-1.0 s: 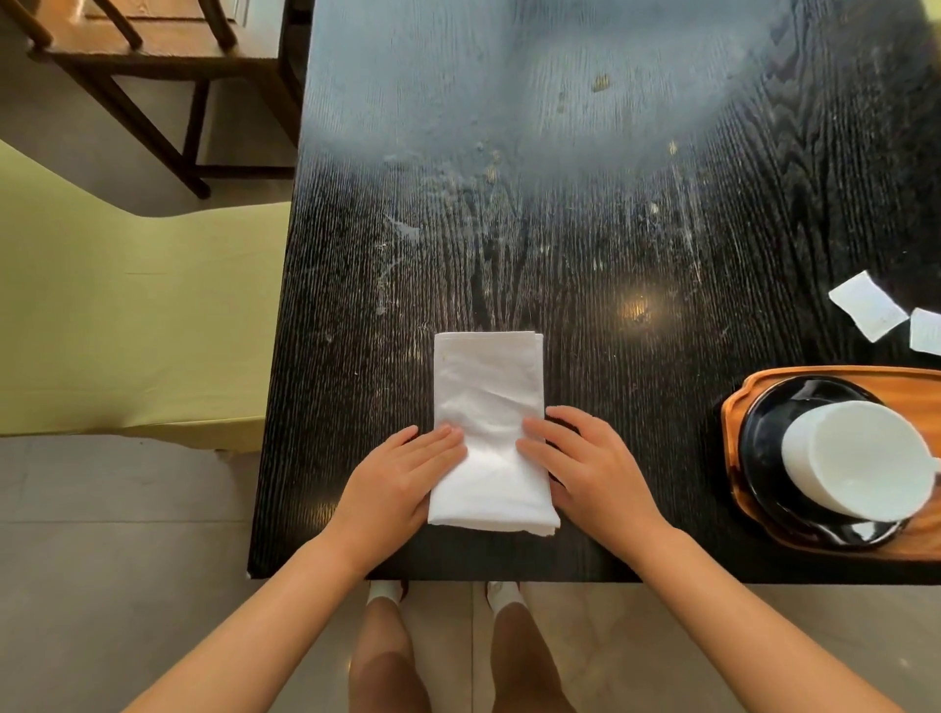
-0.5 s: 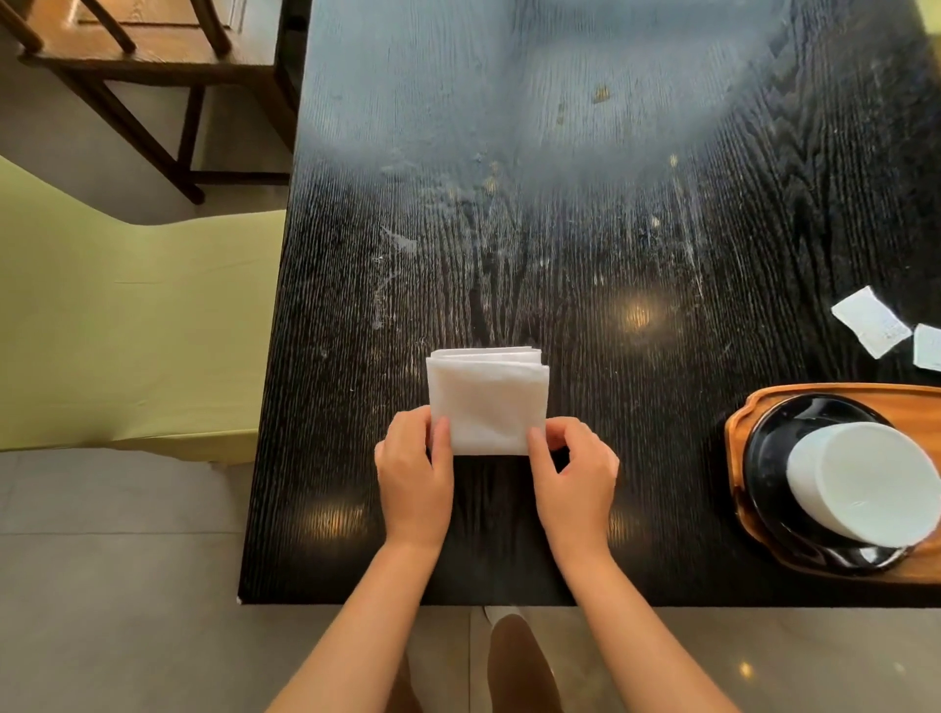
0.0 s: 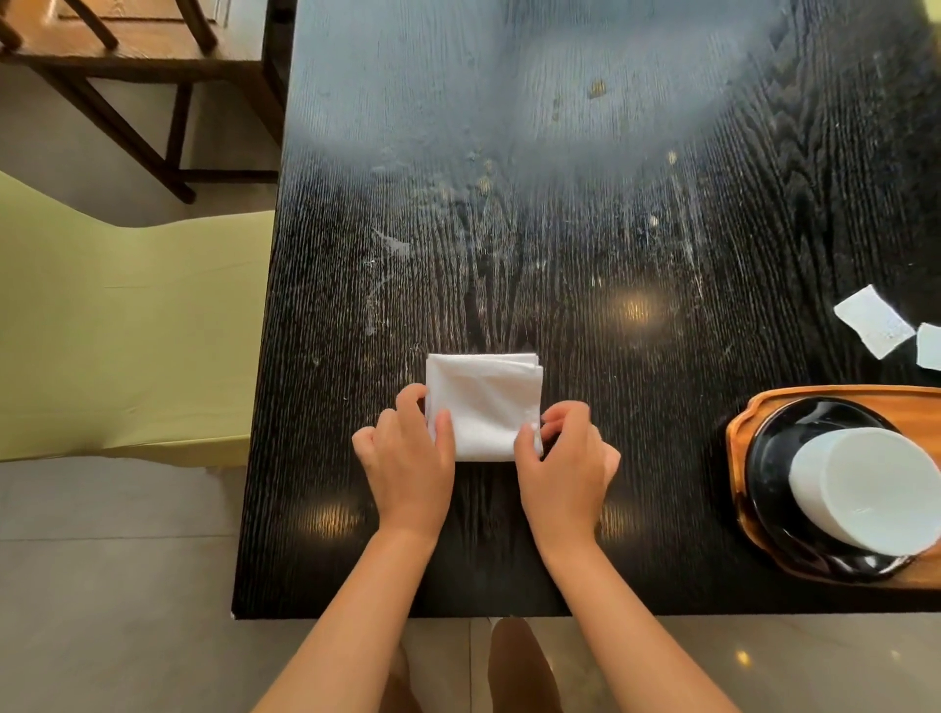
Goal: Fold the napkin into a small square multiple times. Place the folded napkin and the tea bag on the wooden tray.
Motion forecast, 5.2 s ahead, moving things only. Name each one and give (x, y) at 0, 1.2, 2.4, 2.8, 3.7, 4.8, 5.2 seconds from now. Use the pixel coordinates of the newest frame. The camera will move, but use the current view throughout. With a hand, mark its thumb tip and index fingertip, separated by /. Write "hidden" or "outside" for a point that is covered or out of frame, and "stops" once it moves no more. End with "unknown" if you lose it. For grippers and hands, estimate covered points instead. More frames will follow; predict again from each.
white cloth napkin: (484, 407) (472, 406) (602, 452) outside outside outside outside
left hand: (439, 412)/(421, 391) (434, 395)/(407, 351) (507, 422)/(529, 402) (872, 676)/outside outside outside outside
right hand: (530, 424)/(540, 421) (493, 412)/(506, 350) (692, 432)/(661, 418) outside outside outside outside

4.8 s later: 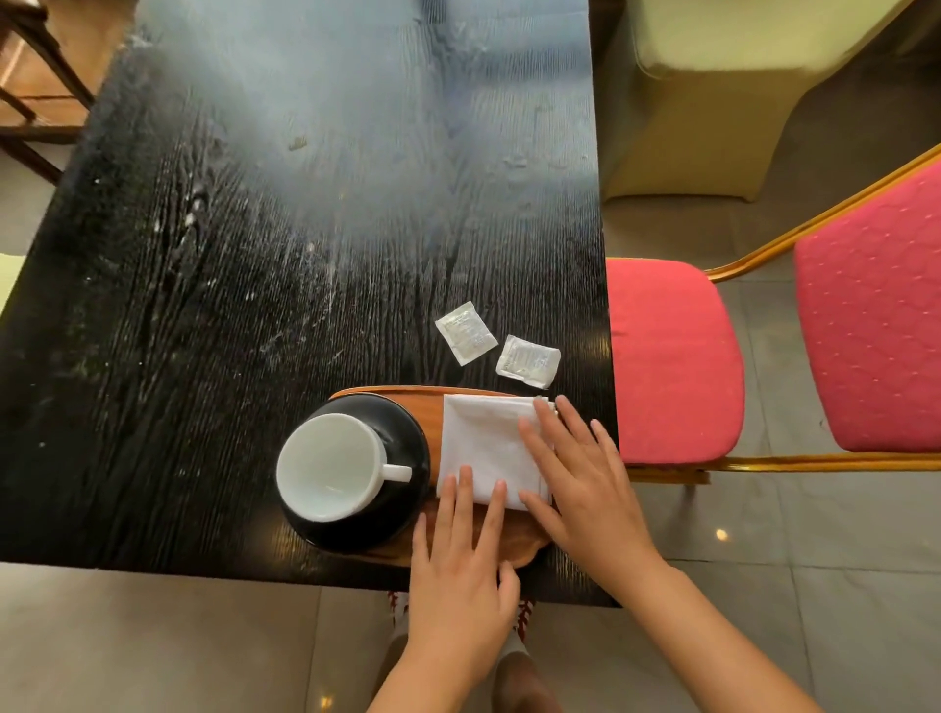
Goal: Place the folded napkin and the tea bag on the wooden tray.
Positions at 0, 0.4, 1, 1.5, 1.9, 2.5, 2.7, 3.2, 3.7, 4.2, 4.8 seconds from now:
small tea bag packet: (466, 332) (466, 332) (466, 332) (473, 335) (450, 339) (386, 332) (350, 348) (232, 398) (273, 461) (411, 532) (471, 543)
small tea bag packet: (528, 362) (528, 362) (528, 362) (519, 361) (538, 356) (428, 338) (388, 352) (289, 391) (307, 449) (423, 527) (476, 543)
left hand: (503, 574)/(493, 487) (508, 564)/(488, 484) (482, 454)/(480, 414) (472, 327)/(453, 302) (451, 324)/(442, 320) (375, 326)/(405, 272) (317, 320)/(348, 268) (204, 331)/(264, 376) (219, 421)/(216, 417) (348, 524)/(368, 519) (439, 534)/(445, 524)
right hand: (527, 484)/(529, 413) (517, 483)/(521, 418) (535, 411)/(538, 380) (525, 352)/(534, 335) (550, 348)/(539, 336) (417, 310)/(417, 252) (430, 340)/(413, 278) (316, 407)/(309, 408) (357, 469)/(347, 437) (474, 507)/(461, 523) (500, 527)/(498, 539)

